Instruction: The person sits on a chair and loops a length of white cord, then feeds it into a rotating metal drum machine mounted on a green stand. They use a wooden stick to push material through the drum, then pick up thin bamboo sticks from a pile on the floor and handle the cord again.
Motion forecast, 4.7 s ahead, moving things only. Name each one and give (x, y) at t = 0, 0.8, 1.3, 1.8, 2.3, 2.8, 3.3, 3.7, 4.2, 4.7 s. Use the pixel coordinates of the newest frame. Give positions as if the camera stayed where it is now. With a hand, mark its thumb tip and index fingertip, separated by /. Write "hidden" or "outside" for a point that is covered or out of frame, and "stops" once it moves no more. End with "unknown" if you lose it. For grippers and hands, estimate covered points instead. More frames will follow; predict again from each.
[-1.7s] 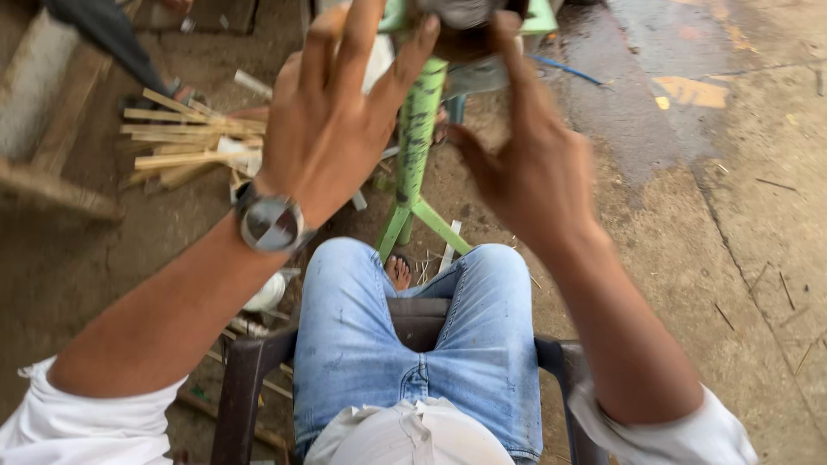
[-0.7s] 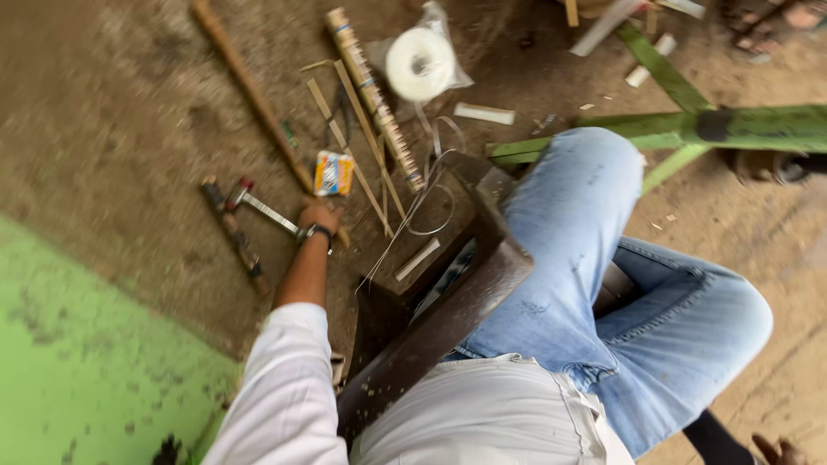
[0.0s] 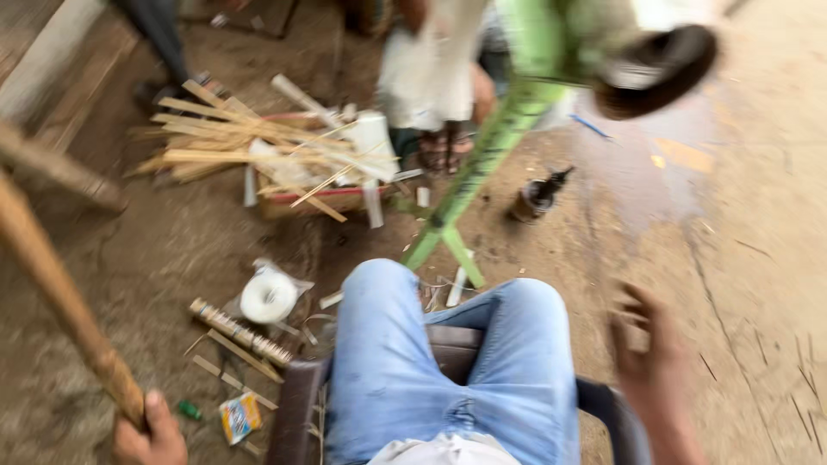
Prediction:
thick wooden stick: (58, 291) (397, 270) outside outside outside outside outside outside outside outside
metal drum on green swivel plate: (640, 58) (640, 58) (624, 34) (653, 27) (622, 21) (622, 29) (609, 28) (614, 19) (628, 20) (625, 13)
left hand: (164, 387)/(160, 396) (672, 126)/(674, 51) (576, 55)/outside (599, 83)/(642, 35) (581, 78)/(611, 34) (585, 98)/(613, 36) (577, 101)/(598, 58) (585, 103)/(606, 72) (591, 99)/(615, 69) (580, 110)/(612, 66)

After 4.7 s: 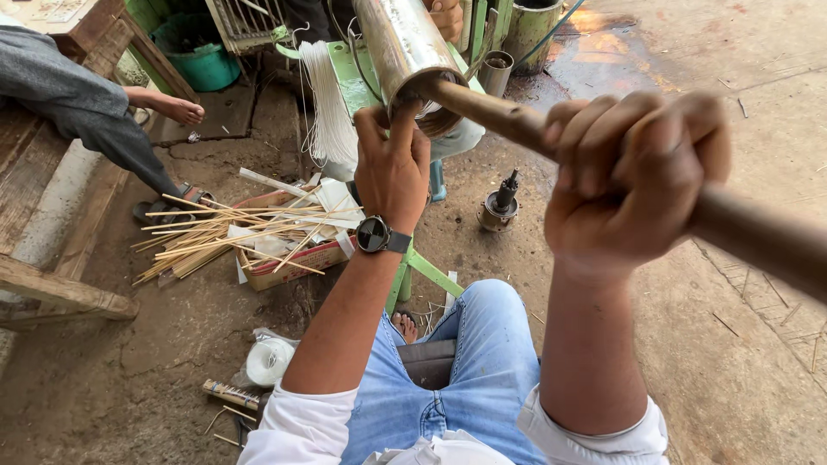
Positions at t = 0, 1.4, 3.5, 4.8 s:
thick wooden stick: (672, 194) (624, 92) (676, 230) (600, 191)
metal drum on green swivel plate: (408, 58) (412, 69) (466, 97) (466, 78)
left hand: (416, 130)/(416, 95) (420, 133)/(418, 102) (430, 76)/(459, 57) (444, 121)/(445, 101)
right hand: (662, 144)/(638, 171) (695, 6)/(674, 97) outside (513, 98)/(521, 121)

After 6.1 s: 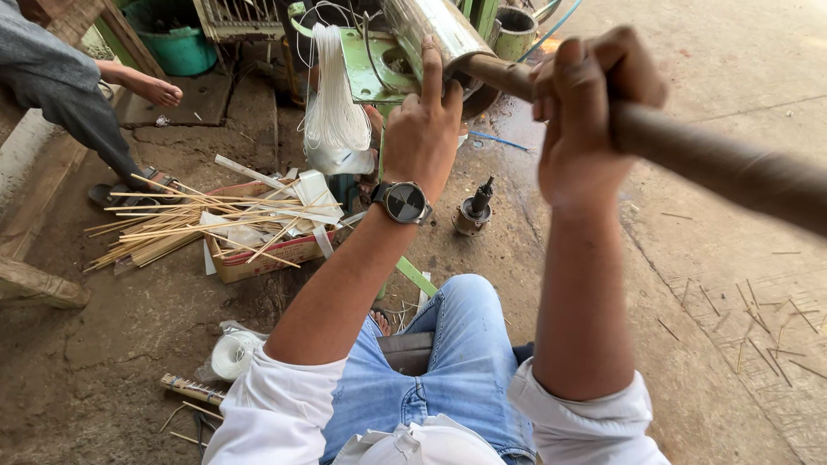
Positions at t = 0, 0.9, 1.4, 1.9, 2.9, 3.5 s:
thick wooden stick: (672, 145) (619, 243) (643, 176) (687, 103) (660, 129) (672, 65)
left hand: (445, 111)/(445, 83) (435, 112)/(439, 86) (433, 103)/(438, 81) (432, 109)/(441, 89) (428, 101)/(438, 79) (424, 117)/(456, 79)
right hand: (575, 46)/(577, 95) (498, 84)/(500, 107) (506, 52)/(514, 91) (580, 30)/(584, 83) (538, 25)/(540, 77) (541, 15)/(540, 53)

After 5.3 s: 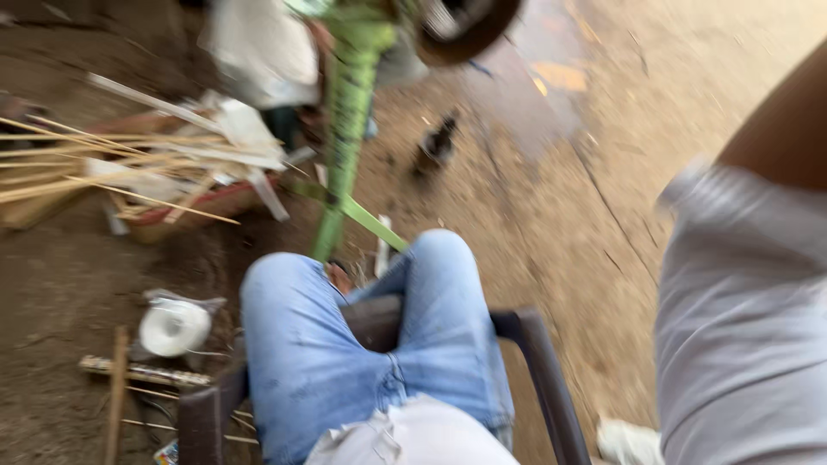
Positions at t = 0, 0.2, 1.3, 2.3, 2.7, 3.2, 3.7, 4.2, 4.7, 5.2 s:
metal drum on green swivel plate: (459, 23) (459, 23) outside outside outside outside outside outside outside outside

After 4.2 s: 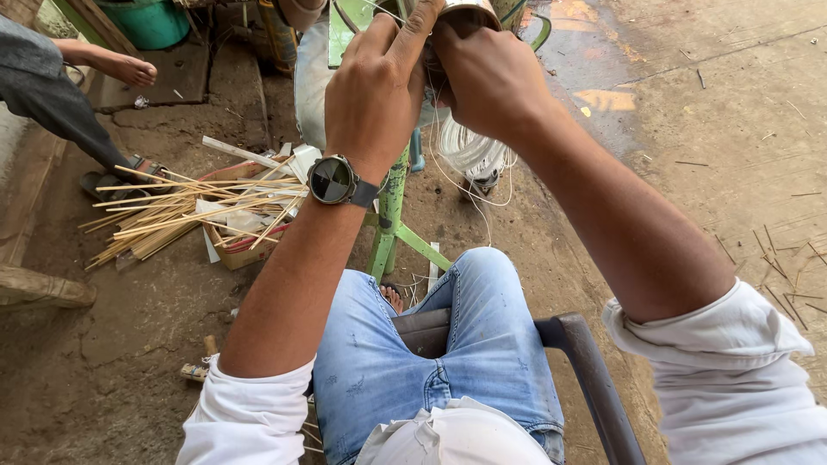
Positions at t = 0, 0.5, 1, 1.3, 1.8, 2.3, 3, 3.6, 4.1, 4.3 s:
metal drum on green swivel plate: (455, 18) (454, 8) (446, 7) (449, 7) (446, 43) (450, 47) (466, 33) (463, 46) (466, 51) (466, 53)
left hand: (409, 59)/outside (427, 105)/(443, 90) (402, 98)/(402, 85) (410, 79)/(412, 57) (393, 85)/(394, 68) (416, 95)/(424, 69) (412, 96)/(412, 104) (406, 109)/(407, 95) (402, 123)/(403, 113) (404, 128)/(405, 122)
right hand: (451, 88)/(448, 49) (466, 92)/(462, 27) stops

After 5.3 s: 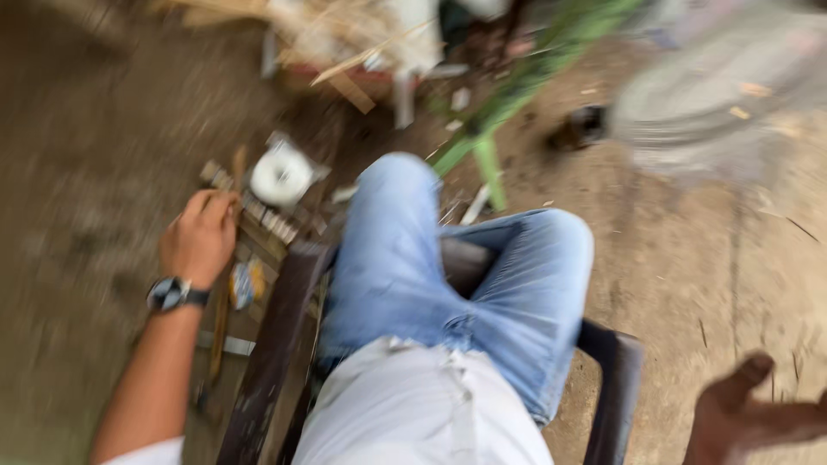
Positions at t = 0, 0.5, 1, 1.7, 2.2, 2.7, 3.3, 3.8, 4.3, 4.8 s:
thin bamboo strip: hidden (246, 264) (243, 260) (281, 179) (602, 253) (456, 297) (494, 335) (604, 251) (610, 259) (618, 273)
left hand: (233, 207)/(241, 196) (243, 313)/(237, 311) (281, 242)/(263, 238) (374, 240)/(374, 225) (518, 227)/(542, 205) (453, 211)/(461, 210) (482, 249)/(486, 248) (515, 211)/(524, 200) (521, 210)/(526, 197) (522, 212)/(528, 201)

